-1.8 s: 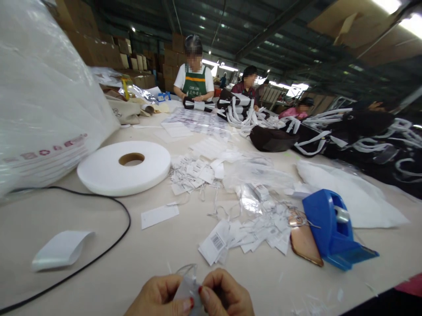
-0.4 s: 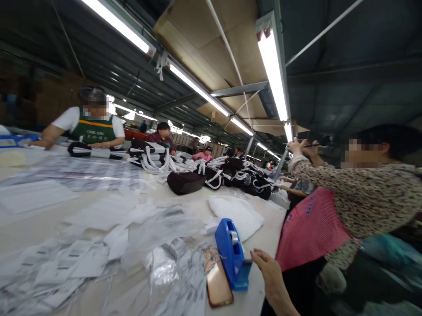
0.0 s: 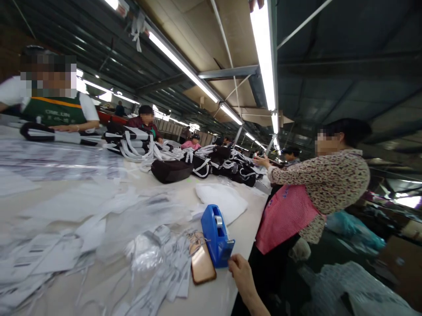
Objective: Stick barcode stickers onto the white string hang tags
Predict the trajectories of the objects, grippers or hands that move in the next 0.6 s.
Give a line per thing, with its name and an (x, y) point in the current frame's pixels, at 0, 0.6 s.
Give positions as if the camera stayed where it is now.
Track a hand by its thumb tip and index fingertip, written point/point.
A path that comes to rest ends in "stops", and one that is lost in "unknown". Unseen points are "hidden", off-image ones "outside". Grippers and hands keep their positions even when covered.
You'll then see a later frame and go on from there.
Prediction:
right hand: (228, 257)/(231, 266) outside

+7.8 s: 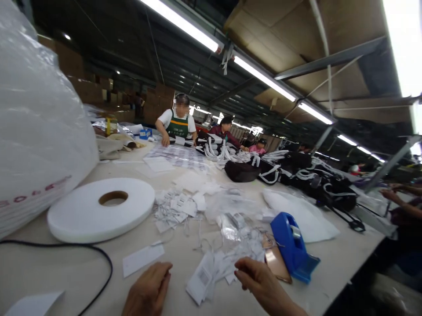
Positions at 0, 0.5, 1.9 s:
left hand: (168, 276)/(174, 270) (191, 250)/(197, 246) (212, 261)/(212, 247)
right hand: (233, 270)/(231, 273) (214, 245)/(209, 242) (218, 208)/(220, 214)

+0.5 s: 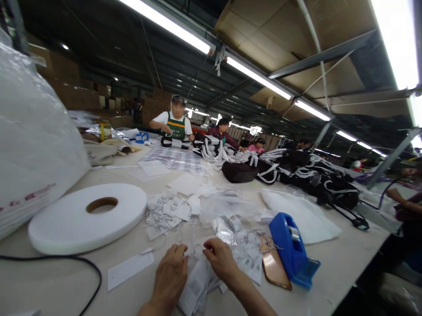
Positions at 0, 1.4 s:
white hang tag with barcode: (195, 284) (185, 286)
left hand: (183, 258)/(189, 254) (201, 271)/(203, 255)
right hand: (207, 252)/(202, 249) (205, 214)/(207, 219)

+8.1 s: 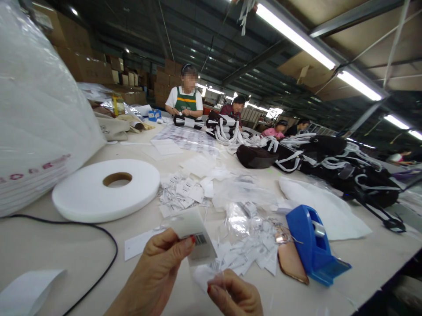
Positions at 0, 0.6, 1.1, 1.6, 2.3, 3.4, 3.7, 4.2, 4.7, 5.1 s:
white hang tag with barcode: (194, 237) (196, 239) (197, 238) (194, 238) (198, 250) (203, 249) (210, 247) (209, 247) (207, 252) (203, 262)
small clear plastic sleeve: hidden hidden (207, 273) (207, 273) (206, 276) (205, 272) (209, 258) (210, 255) (209, 254) (205, 262)
left hand: (196, 238)/(195, 224) (202, 242)/(201, 241) (203, 241)/(202, 236) (199, 241)/(198, 238) (202, 252)/(204, 252) (206, 248)/(210, 252) (213, 248)/(222, 247) (215, 246)/(219, 243) (212, 251)/(215, 252) (205, 247)/(203, 249)

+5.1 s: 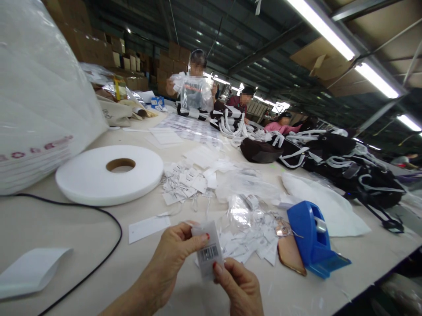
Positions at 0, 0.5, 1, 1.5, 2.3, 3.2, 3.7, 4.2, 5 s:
white hang tag with barcode: (208, 250) (207, 266) (205, 268) (208, 271) (204, 284) (206, 290) (198, 285) (195, 279) (189, 269)
small clear plastic sleeve: (209, 250) (209, 266) (207, 268) (209, 271) (205, 284) (207, 290) (200, 285) (197, 279) (190, 271)
left hand: (210, 236)/(208, 237) (208, 238)/(205, 247) (203, 240)/(200, 248) (206, 242)/(203, 250) (205, 251)/(199, 260) (204, 260)/(201, 254) (214, 265)/(215, 261) (211, 259)/(210, 259) (202, 246)/(201, 250)
right hand: (217, 266)/(215, 278) (214, 269)/(209, 274) (214, 257)/(204, 260) (217, 249)/(207, 253) (213, 250)/(210, 257) (218, 250)/(215, 257) (221, 247)/(218, 244) (210, 252)/(212, 256) (201, 266)/(206, 269)

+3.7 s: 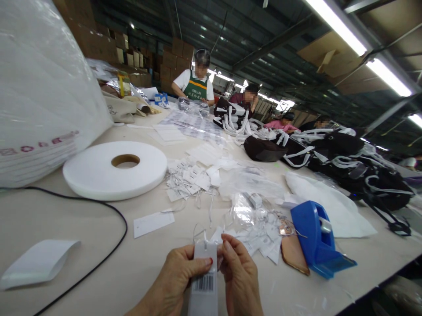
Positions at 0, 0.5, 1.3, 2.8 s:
white hang tag with barcode: (204, 280) (201, 275) (194, 265) (196, 279)
small clear plastic sleeve: (206, 280) (202, 275) (195, 266) (197, 279)
left hand: (220, 261)/(220, 257) (217, 255)/(215, 255) (207, 243)/(206, 246) (215, 259)/(214, 256)
right hand: (226, 244)/(222, 241) (215, 249)/(217, 253) (206, 262)/(210, 265) (215, 250)/(215, 255)

